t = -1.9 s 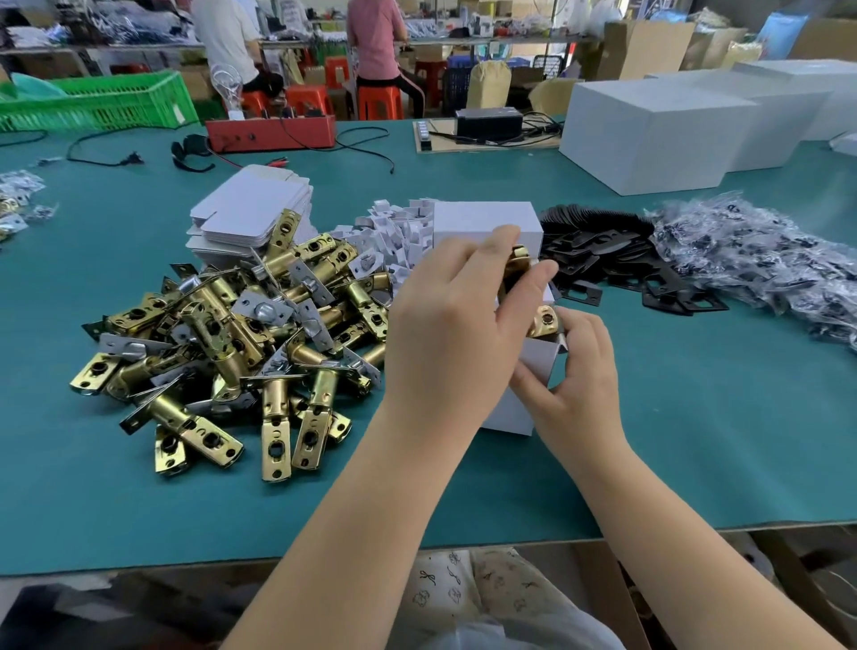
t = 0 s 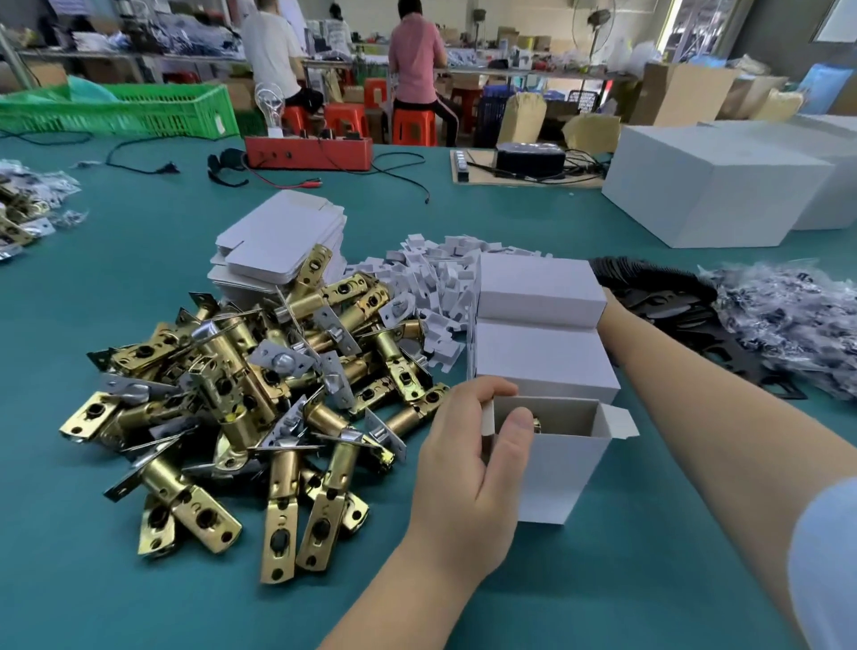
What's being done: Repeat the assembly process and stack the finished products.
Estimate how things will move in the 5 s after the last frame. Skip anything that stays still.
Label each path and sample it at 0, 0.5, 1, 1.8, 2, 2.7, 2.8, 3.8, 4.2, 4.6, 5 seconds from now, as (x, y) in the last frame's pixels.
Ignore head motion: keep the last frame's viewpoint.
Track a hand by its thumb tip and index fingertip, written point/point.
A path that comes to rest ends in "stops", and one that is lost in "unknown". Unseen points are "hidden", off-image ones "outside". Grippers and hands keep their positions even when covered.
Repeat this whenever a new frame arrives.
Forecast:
small light grey latch plate: hidden hidden hidden (587, 374) (569, 388) hidden hidden hidden hidden hidden hidden
black strike plate: hidden hidden hidden hidden hidden hidden hidden (650, 358) (662, 356) (676, 345) (663, 347)
left hand: (523, 411)/(525, 386) (523, 407)/(526, 383) (522, 408)/(520, 385) (534, 436)/(517, 380) (531, 440)/(518, 383) (538, 454)/(518, 388) (538, 452)/(517, 385) (544, 450)/(527, 386) stops

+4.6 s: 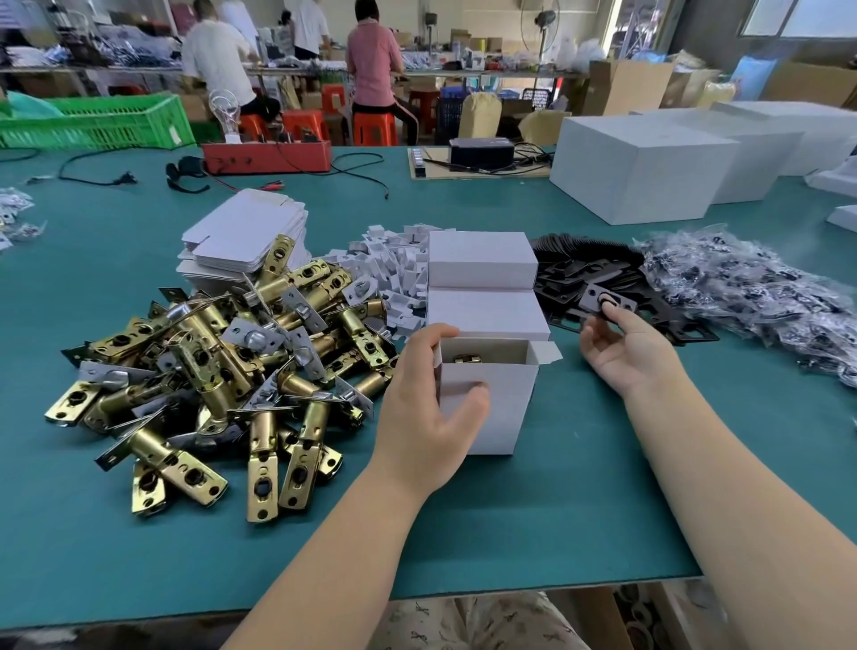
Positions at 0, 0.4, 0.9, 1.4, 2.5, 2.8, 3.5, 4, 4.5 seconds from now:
small white cardboard box: (493, 398) (493, 397) (493, 398) (492, 401) (510, 398) stops
black strike plate: (607, 302) (595, 303) (537, 274) hidden hidden hidden hidden hidden hidden
small clear bag of screws: hidden hidden hidden hidden hidden hidden (706, 282) (578, 278) (515, 349)
left hand: (482, 382)/(464, 332) (483, 379)/(464, 326) (486, 379)/(466, 328) (487, 382)/(463, 329) (505, 401)/(490, 338) (498, 407)/(486, 337) stops
right hand: (598, 308)/(600, 306) (602, 310)/(583, 293) (544, 283)/(543, 270) (484, 349)/(488, 381) (662, 325)/(664, 308) (707, 333)/(705, 314) (701, 277)/(698, 298) (562, 299)/(566, 246) (508, 346)/(509, 341)

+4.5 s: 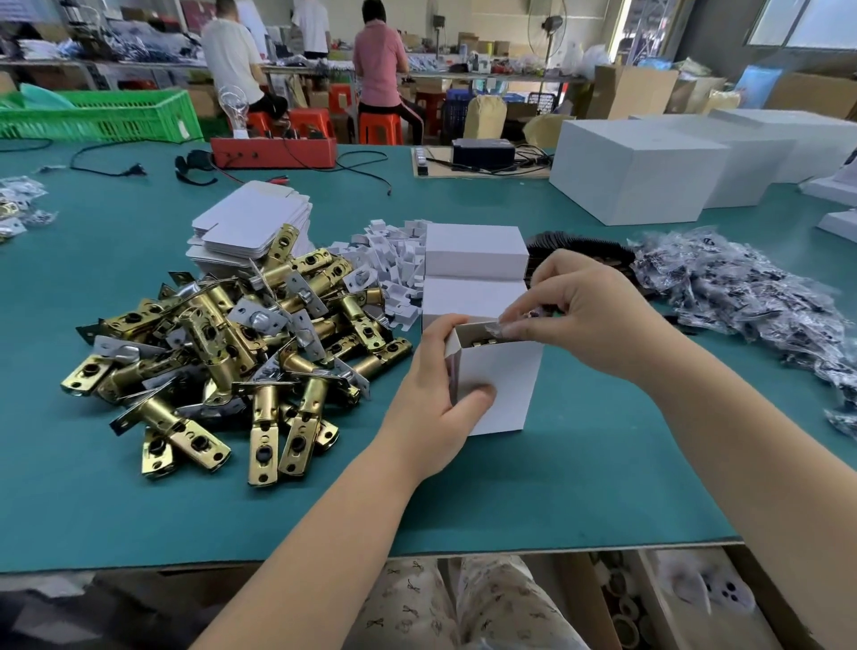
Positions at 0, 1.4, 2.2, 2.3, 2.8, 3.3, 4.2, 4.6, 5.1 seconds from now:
small white cardboard box: (498, 379) (496, 380) (496, 385) (495, 386) (494, 386) (493, 382) (492, 383) (494, 376) (462, 309)
left hand: (486, 385)/(476, 321) (486, 355)/(448, 307) (467, 340)/(449, 288) (465, 340)/(466, 296) (490, 354)/(492, 336) (488, 331)/(492, 324) (487, 354)/(495, 333) (482, 383)/(488, 325) (427, 307)/(412, 277)
right hand: (495, 328)/(496, 322) (546, 335)/(543, 322) (536, 334)/(559, 281) (536, 328)/(550, 276) (521, 362)/(516, 359) (522, 332)/(513, 327) (506, 360)/(503, 338) (484, 392)/(536, 309) (463, 380)/(531, 296)

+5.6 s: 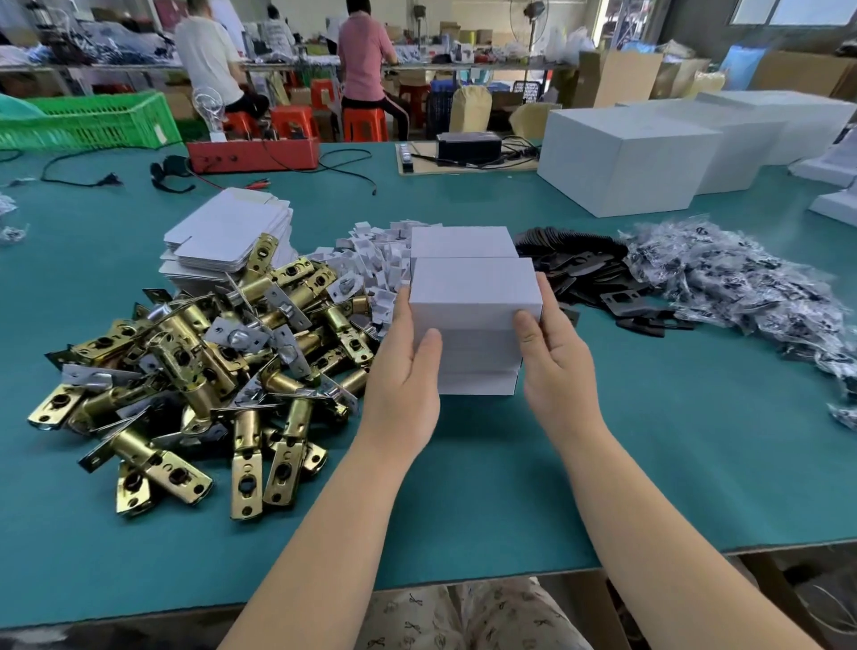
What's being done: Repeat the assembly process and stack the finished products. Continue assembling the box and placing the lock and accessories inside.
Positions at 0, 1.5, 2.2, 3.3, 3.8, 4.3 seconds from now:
small white cardboard box: (475, 291) (448, 285) stops
white folding carton blank: (228, 224) (228, 224) (228, 224) (191, 212) (210, 204) (246, 129)
left hand: (432, 329)/(404, 280) (392, 313)/(447, 308) (412, 307)/(457, 298) (261, 233)/(264, 232) (225, 256)/(237, 254) (237, 157)/(268, 160)
right hand: (520, 312)/(535, 271) (482, 330)/(484, 297) (480, 364)/(482, 311) (495, 364)/(480, 315) (495, 362)/(483, 315) (494, 360)/(493, 310)

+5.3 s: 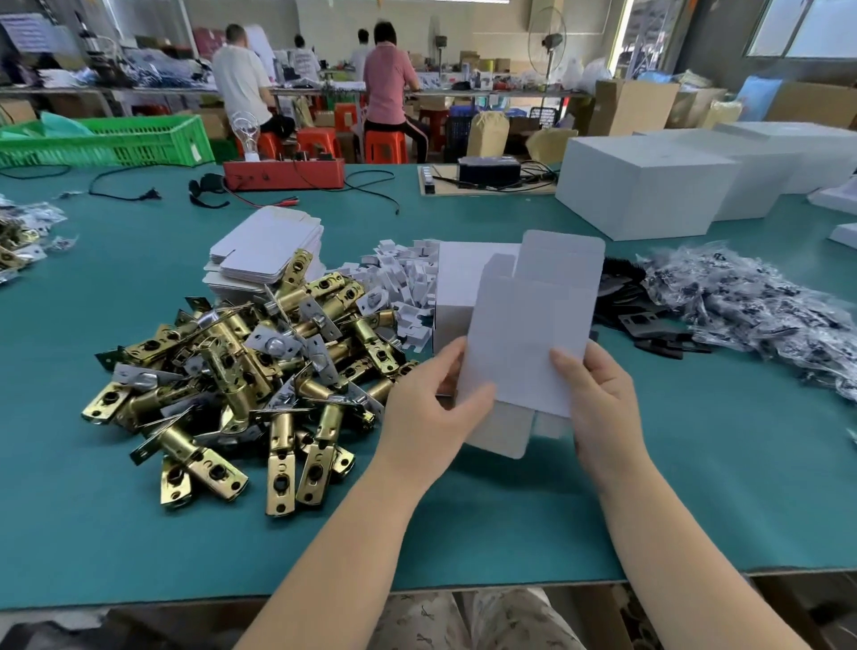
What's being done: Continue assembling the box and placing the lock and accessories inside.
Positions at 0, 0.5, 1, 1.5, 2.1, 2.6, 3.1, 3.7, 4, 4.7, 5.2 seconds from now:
white folding carton blank: (530, 342) (513, 329) (522, 336) (520, 311) (513, 316) (513, 335) (492, 374) (525, 363) (533, 350) (515, 298) (483, 306)
left hand: (493, 387)/(486, 341) (494, 398)/(473, 344) (491, 402)/(459, 332) (495, 396)/(495, 342) (496, 366)/(493, 335) (487, 370)/(494, 371) (464, 331)/(460, 370) (492, 361)/(472, 410) (486, 365)/(464, 419) (478, 345)/(489, 319) (436, 317)/(450, 290)
right hand: (552, 347)/(538, 335) (547, 350)/(522, 332) (495, 394)/(517, 346) (513, 389)/(517, 353) (502, 405)/(499, 352) (530, 360)/(525, 362) (527, 355)/(540, 395) (575, 305)/(575, 349) (585, 306)/(570, 333) (543, 342)/(548, 296) (520, 377)/(522, 297)

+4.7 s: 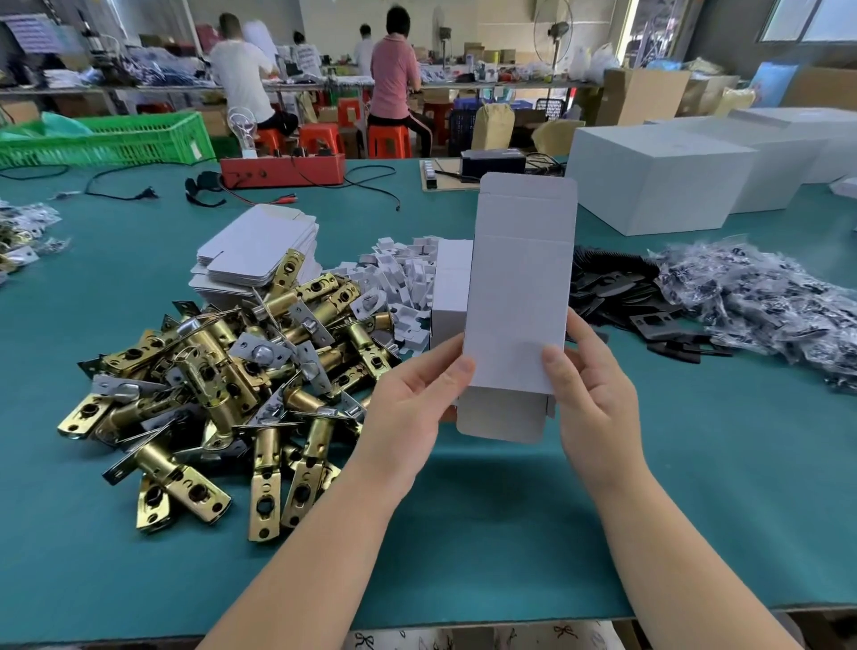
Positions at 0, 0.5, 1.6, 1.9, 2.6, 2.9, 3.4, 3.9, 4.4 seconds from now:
white folding carton blank: (517, 308) (479, 316) (498, 303) (559, 349) (513, 385) (507, 404) (505, 422) (501, 431) (505, 429)
left hand: (478, 356)/(490, 326) (430, 324)/(447, 294) (454, 355)/(448, 307) (456, 360)/(452, 318) (459, 350)/(440, 298) (477, 363)/(480, 316) (504, 409)/(495, 318) (495, 408)/(496, 343) (513, 394)/(483, 311)
right hand: (551, 352)/(556, 300) (525, 391)/(527, 302) (508, 386)/(544, 327) (643, 328)/(613, 313) (518, 378)/(504, 322) (512, 372)/(534, 314) (543, 360)/(559, 374) (518, 364)/(552, 299) (541, 353)/(535, 350)

